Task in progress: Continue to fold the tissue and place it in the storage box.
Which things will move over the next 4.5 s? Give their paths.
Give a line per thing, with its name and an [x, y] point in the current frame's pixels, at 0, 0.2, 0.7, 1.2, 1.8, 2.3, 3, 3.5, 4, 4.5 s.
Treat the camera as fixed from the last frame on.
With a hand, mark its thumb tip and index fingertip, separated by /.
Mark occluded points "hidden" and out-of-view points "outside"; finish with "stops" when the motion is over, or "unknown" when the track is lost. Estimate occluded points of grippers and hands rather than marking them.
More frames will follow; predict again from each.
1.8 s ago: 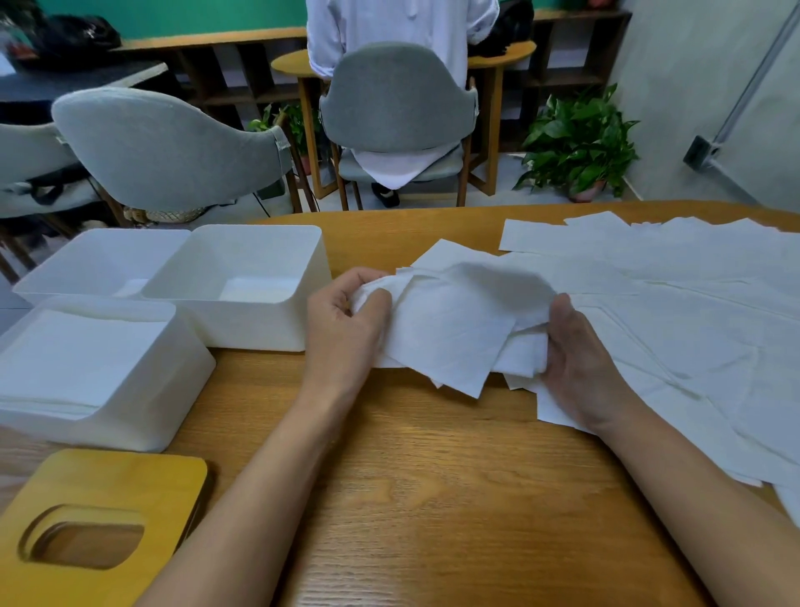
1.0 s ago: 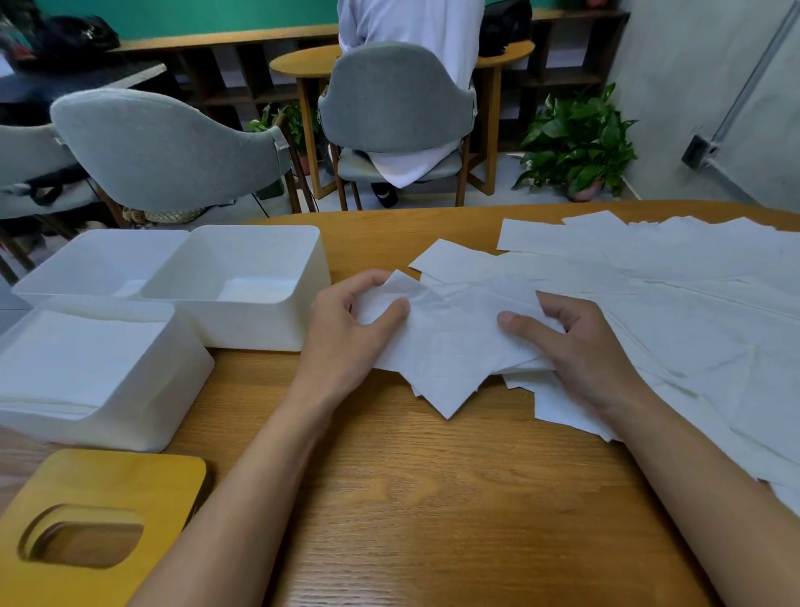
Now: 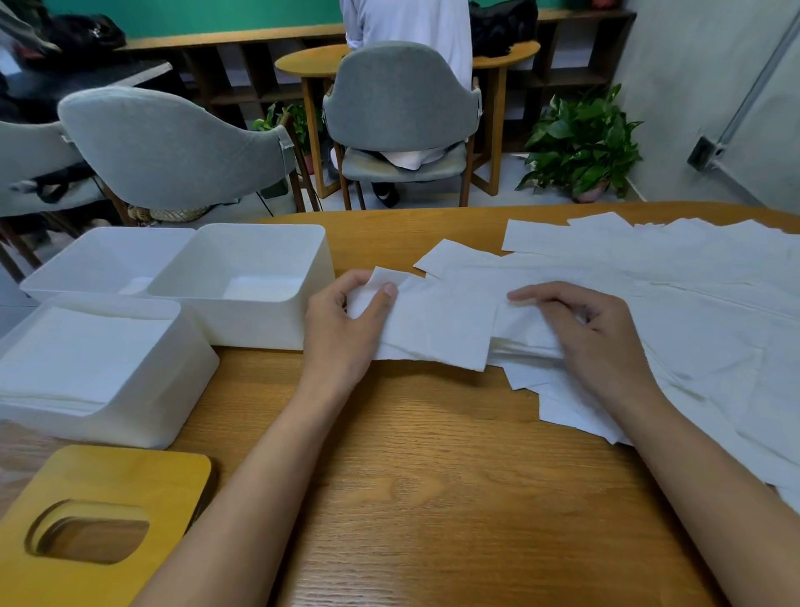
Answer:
stack of white tissues: [481, 319] [482, 314] [466, 325] [465, 333] [471, 333] [474, 334] [472, 336] [469, 342] [449, 326] [261, 347]
left hand: [389, 282]/[393, 284] [395, 280]/[398, 278] [423, 288]/[419, 282] [424, 295]/[426, 291] [423, 309]/[424, 310] [453, 333]/[434, 267] [435, 302]/[431, 281] [438, 296]/[425, 262] [424, 303]/[401, 250] [233, 332]/[230, 281]
right hand: [543, 301]/[513, 297] [566, 293]/[535, 279] [541, 271]/[489, 311] [511, 308]/[489, 298] [523, 292]/[489, 293] [490, 338]/[536, 236] [467, 355]/[501, 262] [467, 353]/[501, 262] [473, 347]/[478, 270] [309, 373]/[317, 288]

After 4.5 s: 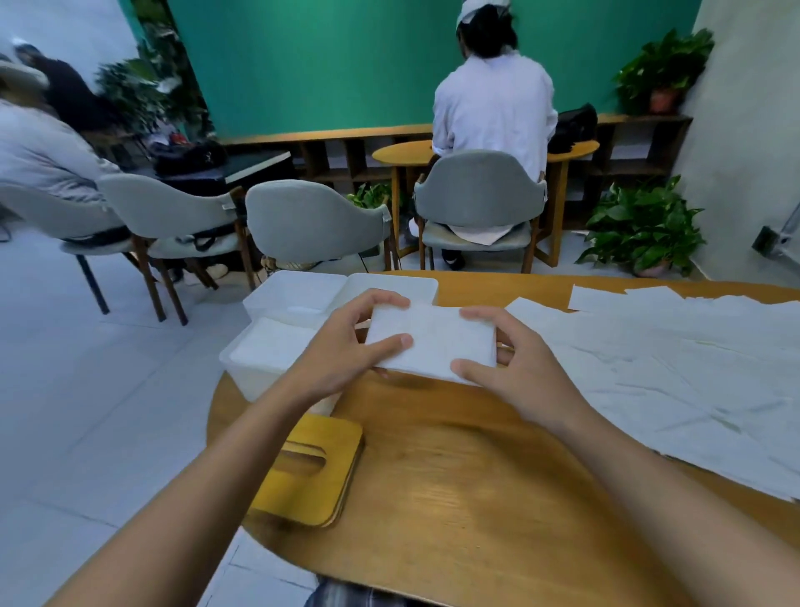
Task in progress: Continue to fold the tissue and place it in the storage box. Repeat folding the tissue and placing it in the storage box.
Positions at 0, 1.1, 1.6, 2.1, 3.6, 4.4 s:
stack of white tissues: [431, 342] [279, 343] [284, 343] [288, 348] [300, 345] [300, 345]
stack of white tissues: hidden hidden hidden hidden [577, 376] [580, 356]
left hand: [408, 335]/[408, 305] [254, 336]/[269, 317] [257, 342]/[271, 325] [262, 356]/[277, 333] [566, 389]/[564, 367] [549, 349]/[544, 331]
right hand: [450, 364]/[459, 314] [293, 345]/[309, 329] [306, 353]/[315, 326] [299, 369]/[324, 341] [589, 393]/[588, 367] [606, 358]/[626, 321]

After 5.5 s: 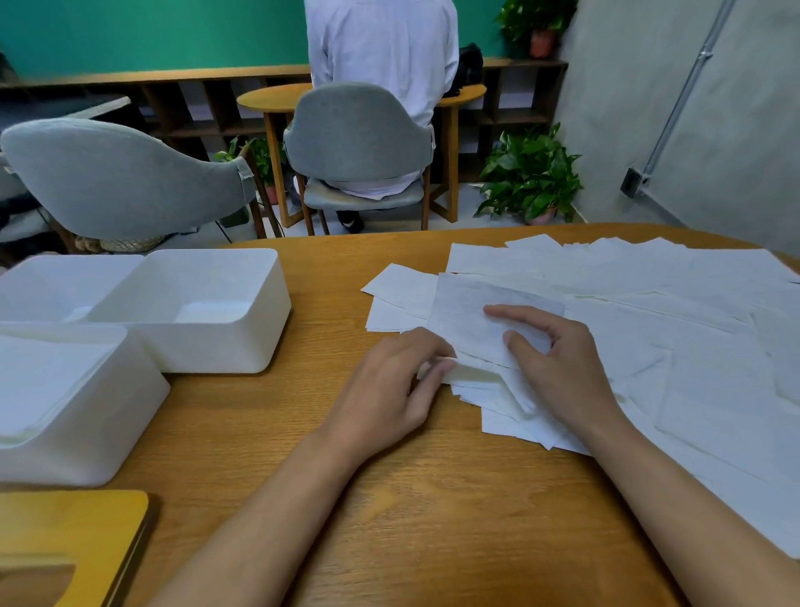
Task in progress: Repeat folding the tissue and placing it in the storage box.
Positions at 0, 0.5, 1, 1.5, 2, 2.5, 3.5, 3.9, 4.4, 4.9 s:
stack of white tissues: [492, 323] [468, 328] [464, 353] [481, 342] [549, 325] [555, 325] [535, 333] [523, 353] [526, 347] [550, 325]
left hand: [443, 357]/[445, 358] [374, 300]/[382, 303] [415, 320]/[414, 307] [453, 333]/[432, 283] [493, 339]/[476, 306] [502, 390]/[520, 386] [442, 317]/[448, 313] [483, 339]/[474, 322] [489, 331]/[462, 306] [499, 344]/[470, 303]
right hand: [510, 334]/[486, 310] [479, 343]/[475, 318] [481, 341]/[479, 329] [492, 348]/[474, 313] [575, 327]/[559, 310] [574, 328]/[556, 313] [551, 341]/[545, 334] [547, 352]/[541, 323] [545, 341]/[555, 279] [569, 332]/[553, 311]

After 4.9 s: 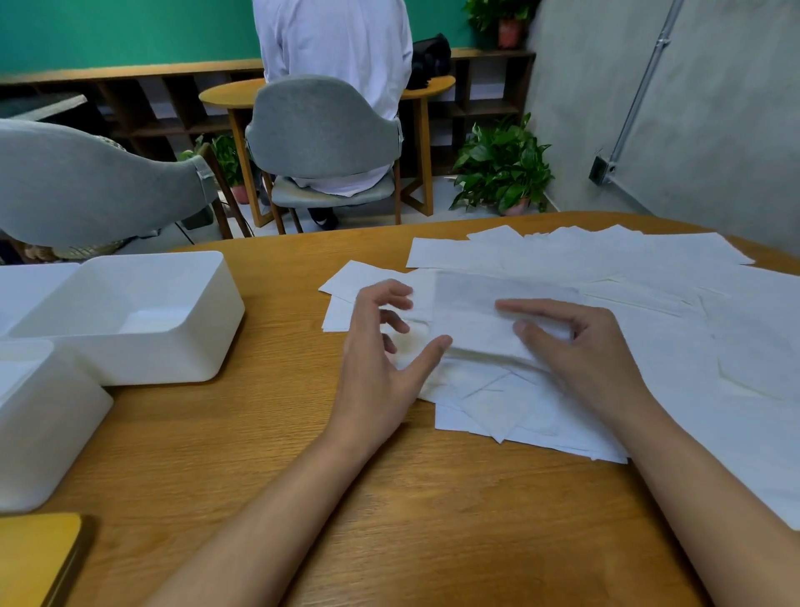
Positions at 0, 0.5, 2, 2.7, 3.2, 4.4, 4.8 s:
stack of white tissues: [500, 318] [509, 312] [478, 346] [499, 326] [495, 330] [479, 343] [479, 356]
left hand: [448, 340]/[416, 300] [465, 375]/[465, 369] [437, 328]/[418, 296] [495, 430]/[484, 403] [487, 405]/[488, 408] [403, 310]/[411, 309] [443, 332]/[425, 301]
right hand: [518, 324]/[501, 304] [525, 319]/[506, 296] [492, 333]/[501, 271] [518, 332]/[499, 316] [516, 333]/[495, 319] [496, 344]/[488, 333] [490, 337]/[482, 314]

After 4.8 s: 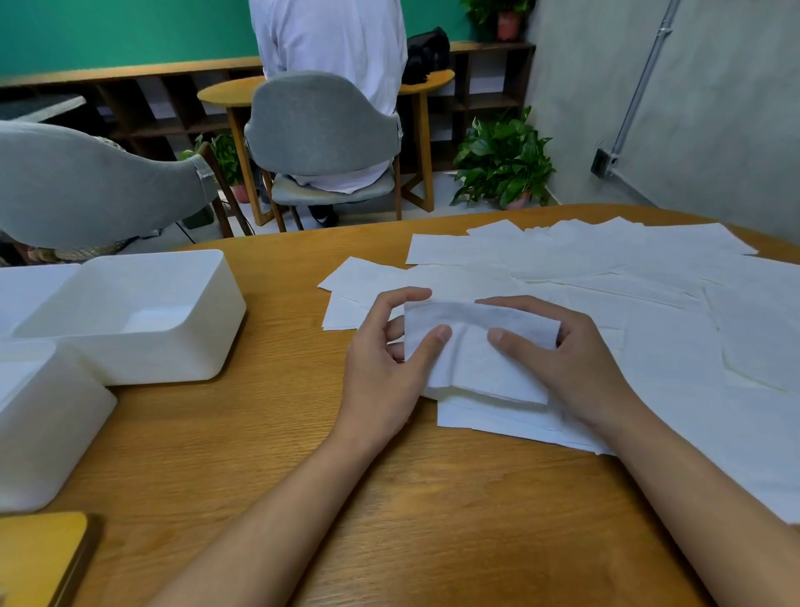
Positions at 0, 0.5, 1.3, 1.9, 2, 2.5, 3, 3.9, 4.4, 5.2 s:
stack of white tissues: [481, 350] [478, 347] [503, 314] [493, 325] [492, 319] [475, 353] [498, 321] [495, 319] [474, 344] [467, 339]
left hand: [444, 327]/[426, 296] [437, 326]/[418, 293] [478, 403]/[473, 380] [466, 377]/[470, 379] [461, 362]/[467, 363] [444, 325]/[438, 304] [477, 358]/[465, 344] [456, 342]/[460, 345] [416, 312]/[424, 308] [420, 314]/[415, 308]
right hand: [492, 332]/[484, 308] [496, 327]/[488, 296] [526, 323]/[506, 303] [512, 327]/[492, 314] [512, 308]/[493, 311] [486, 347]/[483, 347] [522, 315]/[528, 271] [519, 299]/[492, 315] [511, 317]/[490, 325] [516, 309]/[487, 294]

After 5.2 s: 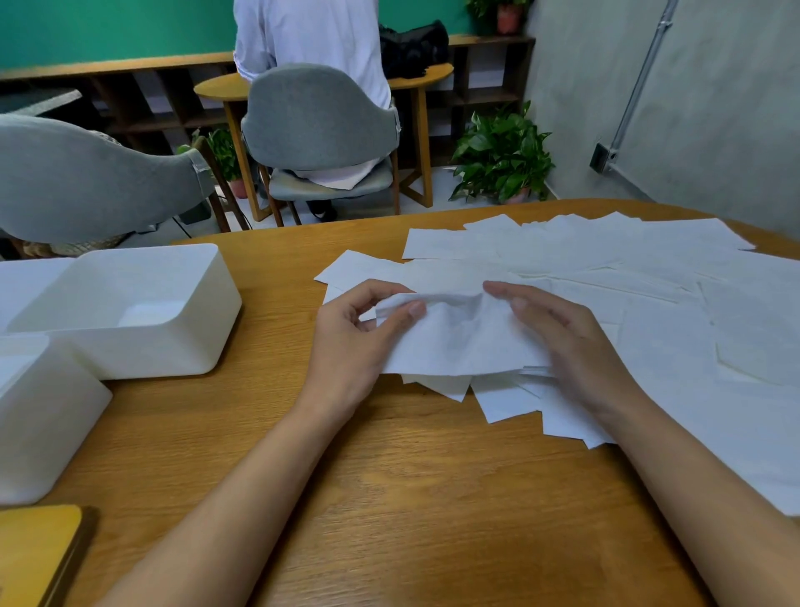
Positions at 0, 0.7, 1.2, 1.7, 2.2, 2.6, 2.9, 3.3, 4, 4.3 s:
stack of white tissues: [462, 333] [470, 342] [475, 331] [493, 315] [490, 312] [483, 332] [474, 333] [461, 359] [461, 329] [489, 313]
left hand: [415, 308]/[410, 302] [435, 317]/[426, 313] [436, 305]/[420, 271] [469, 399]/[460, 374] [452, 337]/[448, 339] [445, 312]/[438, 292] [435, 319]/[414, 268] [445, 342]/[436, 275] [434, 322]/[410, 274] [496, 403]/[487, 374]
right hand: [511, 303]/[483, 288] [490, 327]/[480, 282] [504, 313]/[520, 236] [514, 317]/[494, 298] [500, 327]/[487, 297] [484, 332]/[482, 331] [498, 319]/[489, 299] [484, 342]/[476, 273] [490, 334]/[469, 303] [508, 322]/[489, 299]

